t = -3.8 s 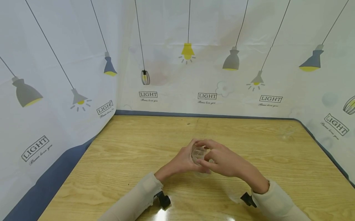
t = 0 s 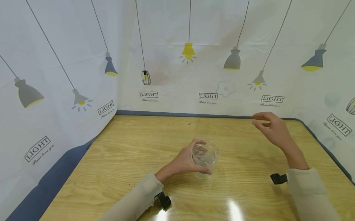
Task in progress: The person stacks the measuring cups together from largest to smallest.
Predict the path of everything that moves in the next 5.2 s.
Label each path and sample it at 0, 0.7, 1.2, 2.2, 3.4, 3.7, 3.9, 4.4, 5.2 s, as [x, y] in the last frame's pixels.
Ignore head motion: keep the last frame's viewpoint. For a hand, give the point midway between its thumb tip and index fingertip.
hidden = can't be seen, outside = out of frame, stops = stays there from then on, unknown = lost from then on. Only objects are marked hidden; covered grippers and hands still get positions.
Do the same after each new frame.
right hand: [250, 119] [268, 118] [280, 119] [300, 127] [285, 124] [282, 127] [280, 128] [280, 130] [278, 128]

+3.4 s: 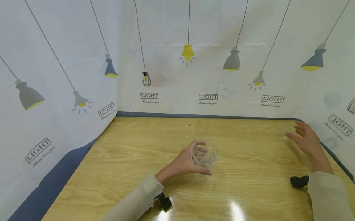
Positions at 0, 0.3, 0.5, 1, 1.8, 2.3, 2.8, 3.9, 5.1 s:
small clear measuring cup: [290, 131] [290, 131] [289, 132] [289, 133] [289, 132] [285, 131] [277, 128] [268, 128] [260, 129]
right hand: [286, 124] [283, 127] [281, 128] [280, 131] [278, 128] [274, 126] [266, 126] [258, 124] [251, 127]

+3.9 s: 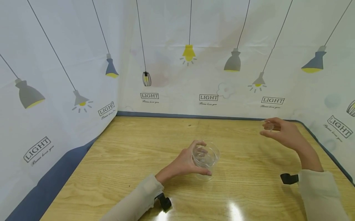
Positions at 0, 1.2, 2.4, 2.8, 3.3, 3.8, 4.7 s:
small clear measuring cup: [268, 129] [261, 130] [250, 130] [247, 130] [242, 130] [239, 131] [234, 132]
right hand: [258, 125] [251, 128] [242, 128] [239, 128] [235, 129] [232, 130] [228, 132]

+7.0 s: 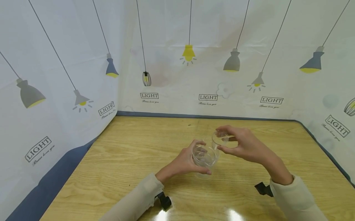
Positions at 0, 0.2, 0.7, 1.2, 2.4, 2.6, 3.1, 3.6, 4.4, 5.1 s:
small clear measuring cup: [220, 140] [220, 140] [219, 141] [217, 141] [214, 144] [212, 145] [211, 146] [211, 147] stops
right hand: [215, 138] [215, 138] [214, 139] [213, 139] [209, 143] [209, 143] [208, 144] [206, 145] stops

